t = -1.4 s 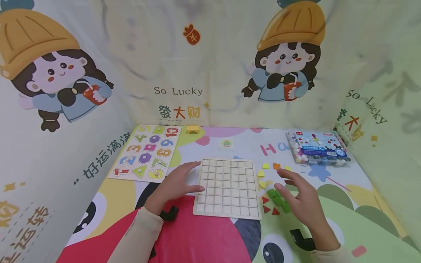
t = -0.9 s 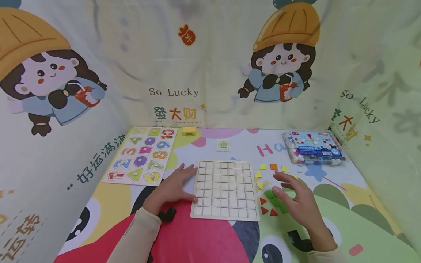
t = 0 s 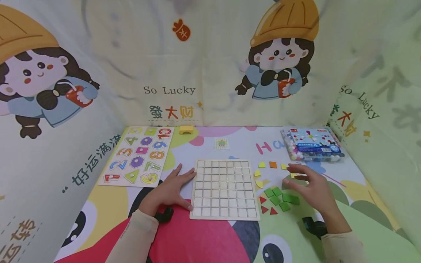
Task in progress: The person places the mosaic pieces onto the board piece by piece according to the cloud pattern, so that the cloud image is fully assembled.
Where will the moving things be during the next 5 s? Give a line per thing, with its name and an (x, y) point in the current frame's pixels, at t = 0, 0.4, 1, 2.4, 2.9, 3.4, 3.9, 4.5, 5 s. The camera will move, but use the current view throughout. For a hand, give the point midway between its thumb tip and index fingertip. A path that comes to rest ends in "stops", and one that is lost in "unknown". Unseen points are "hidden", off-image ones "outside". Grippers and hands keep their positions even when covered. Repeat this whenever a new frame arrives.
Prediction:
orange square tile: (273, 165) (273, 165) (272, 165) (246, 159) (225, 161) (223, 169) stops
right hand: (287, 174) (279, 167) (275, 168) (247, 161) (227, 163) (223, 170) (223, 172) (223, 173) (229, 167)

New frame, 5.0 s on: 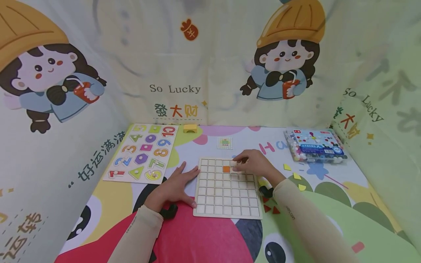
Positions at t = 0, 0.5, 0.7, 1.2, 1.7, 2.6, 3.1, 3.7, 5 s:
yellow quarter-circle tile: (287, 167) (287, 167) (287, 167) (287, 167) (287, 167) (287, 167) (281, 165) (253, 155) (233, 169)
right hand: (233, 166) (275, 163) (286, 165) (290, 167) (287, 169) (287, 171) (280, 168) (252, 158) (231, 172)

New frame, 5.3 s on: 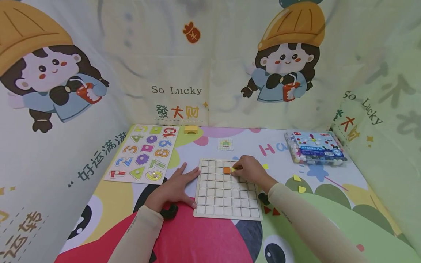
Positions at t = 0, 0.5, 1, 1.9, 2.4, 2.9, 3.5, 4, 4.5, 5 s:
yellow quarter-circle tile: (297, 178) (297, 178) (297, 178) (297, 178) (297, 178) (298, 178) (296, 179) (296, 178) (276, 170) (251, 172)
right hand: (232, 173) (238, 169) (259, 164) (276, 165) (295, 173) (299, 181) (298, 182) (298, 181) (277, 173) (250, 174)

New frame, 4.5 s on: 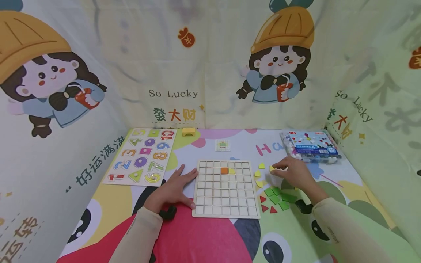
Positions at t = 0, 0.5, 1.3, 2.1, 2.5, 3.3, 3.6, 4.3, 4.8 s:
yellow quarter-circle tile: (272, 169) (247, 171) (239, 177) stops
right hand: (273, 171) (246, 173) (238, 180) (239, 181) (245, 178) (304, 188) (302, 190) stops

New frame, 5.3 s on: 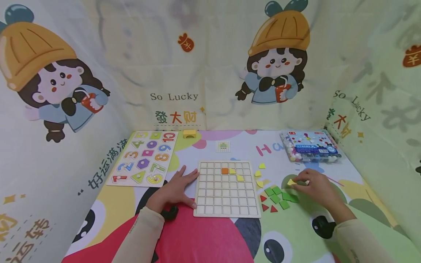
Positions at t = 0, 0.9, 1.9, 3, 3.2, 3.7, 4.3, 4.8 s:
yellow quarter-circle tile: (291, 183) (246, 182) (241, 184) stops
right hand: (293, 187) (245, 186) (241, 188) (243, 188) (242, 188) (241, 188) (241, 187) (256, 178)

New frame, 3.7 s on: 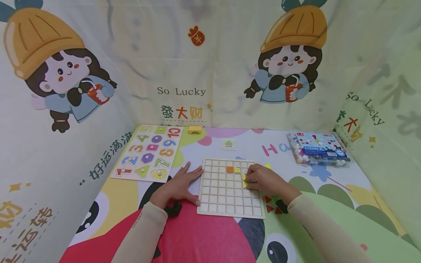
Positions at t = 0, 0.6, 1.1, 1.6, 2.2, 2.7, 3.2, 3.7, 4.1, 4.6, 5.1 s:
yellow quarter-circle tile: (268, 166) (268, 166) (268, 166) (268, 166) (268, 166) (268, 166) (267, 167) (266, 166) (256, 164) (236, 163) (223, 167)
right hand: (246, 188) (247, 187) (263, 179) (274, 169) (269, 167) (269, 167) (269, 169) (268, 168) (258, 166) (237, 165) (224, 169)

